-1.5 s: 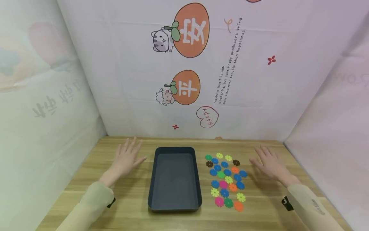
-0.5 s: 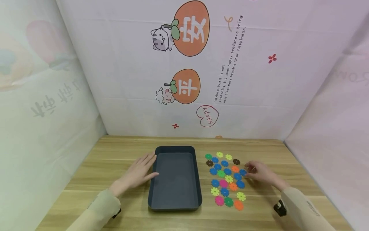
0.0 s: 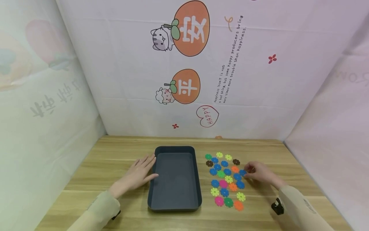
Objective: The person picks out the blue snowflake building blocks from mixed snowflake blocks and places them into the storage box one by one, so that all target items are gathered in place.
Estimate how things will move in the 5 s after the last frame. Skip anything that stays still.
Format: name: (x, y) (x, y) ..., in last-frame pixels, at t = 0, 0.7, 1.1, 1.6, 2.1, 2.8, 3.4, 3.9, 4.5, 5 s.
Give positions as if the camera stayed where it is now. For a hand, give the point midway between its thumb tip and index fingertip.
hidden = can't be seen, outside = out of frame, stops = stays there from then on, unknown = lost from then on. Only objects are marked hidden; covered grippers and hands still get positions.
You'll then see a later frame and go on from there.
blue snowflake block: (243, 173) (243, 172) (243, 171) (242, 172) (243, 172) (243, 172) (244, 172) (231, 169) (210, 172) (185, 178)
right hand: (248, 174) (248, 174) (248, 173) (247, 173) (248, 174) (248, 174) (249, 171) (237, 167) (216, 170) (192, 176)

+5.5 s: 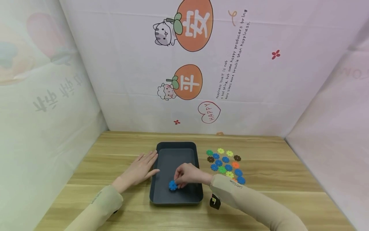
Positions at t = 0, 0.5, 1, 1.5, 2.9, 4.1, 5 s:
blue snowflake block: (172, 185) (165, 190) stops
right hand: (179, 183) (171, 187) (171, 190) (172, 186) (230, 166) (246, 181) (247, 177)

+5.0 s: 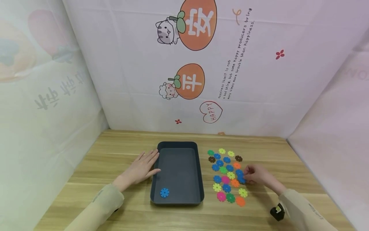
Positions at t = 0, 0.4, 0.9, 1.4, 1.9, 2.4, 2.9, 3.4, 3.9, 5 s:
blue snowflake block: (242, 178) (235, 174) (218, 165) (195, 168) (177, 175) (171, 179) (168, 183) stops
right hand: (248, 177) (241, 171) (225, 165) (201, 165) (183, 173) (176, 177) (173, 180) (172, 180) (171, 180) (192, 166)

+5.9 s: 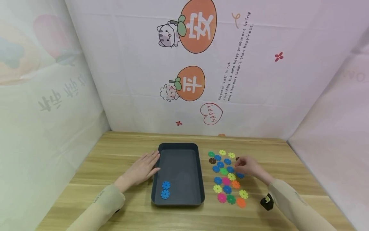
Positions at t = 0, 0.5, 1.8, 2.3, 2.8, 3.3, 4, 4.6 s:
blue snowflake block: (240, 175) (240, 175) (240, 174) (232, 168) (205, 163) (184, 168) (171, 174) (168, 177)
right hand: (239, 169) (246, 173) (246, 174) (238, 166) (210, 160) (189, 165) (176, 171) (173, 173)

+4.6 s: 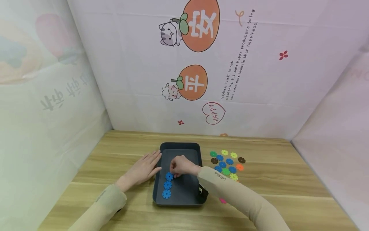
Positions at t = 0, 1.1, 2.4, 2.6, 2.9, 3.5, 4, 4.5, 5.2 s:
blue snowflake block: (232, 169) (232, 169) (232, 169) (232, 169) (232, 169) (232, 169) (233, 169) (225, 163) (199, 155)
right hand: (174, 172) (175, 170) (233, 165) (237, 168) (238, 170) (237, 170) (240, 168) (232, 161) (206, 153)

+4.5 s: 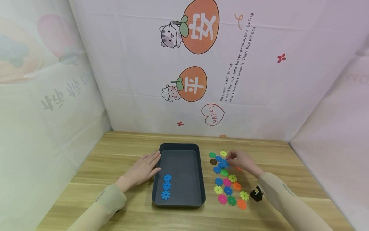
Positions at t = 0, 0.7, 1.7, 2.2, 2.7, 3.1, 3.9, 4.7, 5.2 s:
blue snowflake block: (224, 164) (199, 156) (171, 168) (169, 169) stops
right hand: (231, 162) (205, 154) (176, 165) (175, 167) (174, 166) (173, 166) (204, 155) (234, 161) (233, 163)

